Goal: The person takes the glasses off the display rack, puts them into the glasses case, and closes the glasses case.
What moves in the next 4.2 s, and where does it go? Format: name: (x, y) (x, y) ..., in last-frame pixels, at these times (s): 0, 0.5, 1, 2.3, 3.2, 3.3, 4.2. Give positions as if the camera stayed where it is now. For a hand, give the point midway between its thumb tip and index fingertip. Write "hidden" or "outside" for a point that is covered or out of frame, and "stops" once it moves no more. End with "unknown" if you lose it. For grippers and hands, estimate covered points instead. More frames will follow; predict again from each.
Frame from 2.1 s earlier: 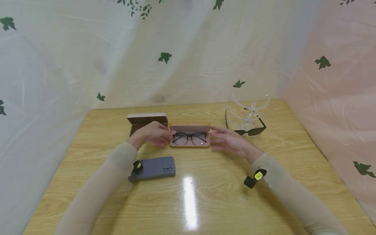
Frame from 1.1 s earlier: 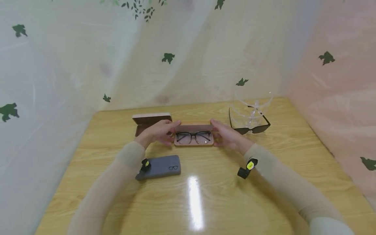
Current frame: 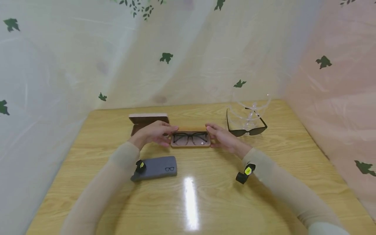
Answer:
left hand: (177, 129) (177, 130) (176, 132) (194, 128) (229, 124) (231, 126) (230, 129)
right hand: (207, 126) (207, 127) (207, 130) (225, 136) (271, 123) (270, 124) (264, 128)

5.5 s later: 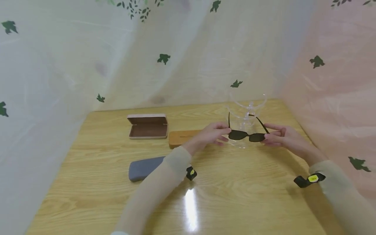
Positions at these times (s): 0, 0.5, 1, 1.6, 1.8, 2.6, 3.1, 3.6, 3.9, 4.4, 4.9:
black sunglasses: (248, 136) (248, 152) (246, 156) (223, 152) (212, 150) (192, 145) stops
left hand: (232, 130) (227, 149) (223, 155) (201, 154) (189, 151) (171, 142) (172, 138) (169, 134) stops
right hand: (266, 131) (266, 142) (263, 144) (241, 138) (230, 137) (210, 134) (207, 142) (206, 142) stops

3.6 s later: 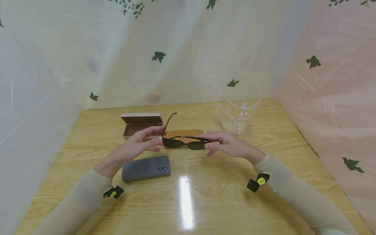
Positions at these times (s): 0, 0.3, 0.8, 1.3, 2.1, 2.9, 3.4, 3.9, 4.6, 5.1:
black sunglasses: (186, 144) (185, 145) (185, 144) (185, 145) (182, 145) (183, 140) (169, 129) (161, 125) (141, 125) (142, 126)
left hand: (164, 135) (163, 134) (163, 135) (163, 136) (170, 144) (165, 142) (151, 127) (141, 124) (124, 125) (125, 126)
right hand: (202, 142) (202, 143) (201, 140) (201, 140) (198, 139) (199, 137) (188, 128) (180, 122) (158, 124) (157, 123)

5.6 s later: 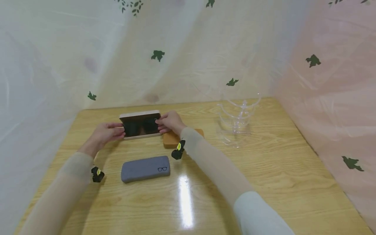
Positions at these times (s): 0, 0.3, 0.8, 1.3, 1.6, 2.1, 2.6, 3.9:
left hand: (124, 127) (124, 125) (121, 118) (124, 116) (125, 117) (124, 117) (126, 120) (124, 125)
right hand: (157, 122) (159, 120) (160, 112) (158, 112) (158, 111) (157, 112) (155, 116) (158, 116)

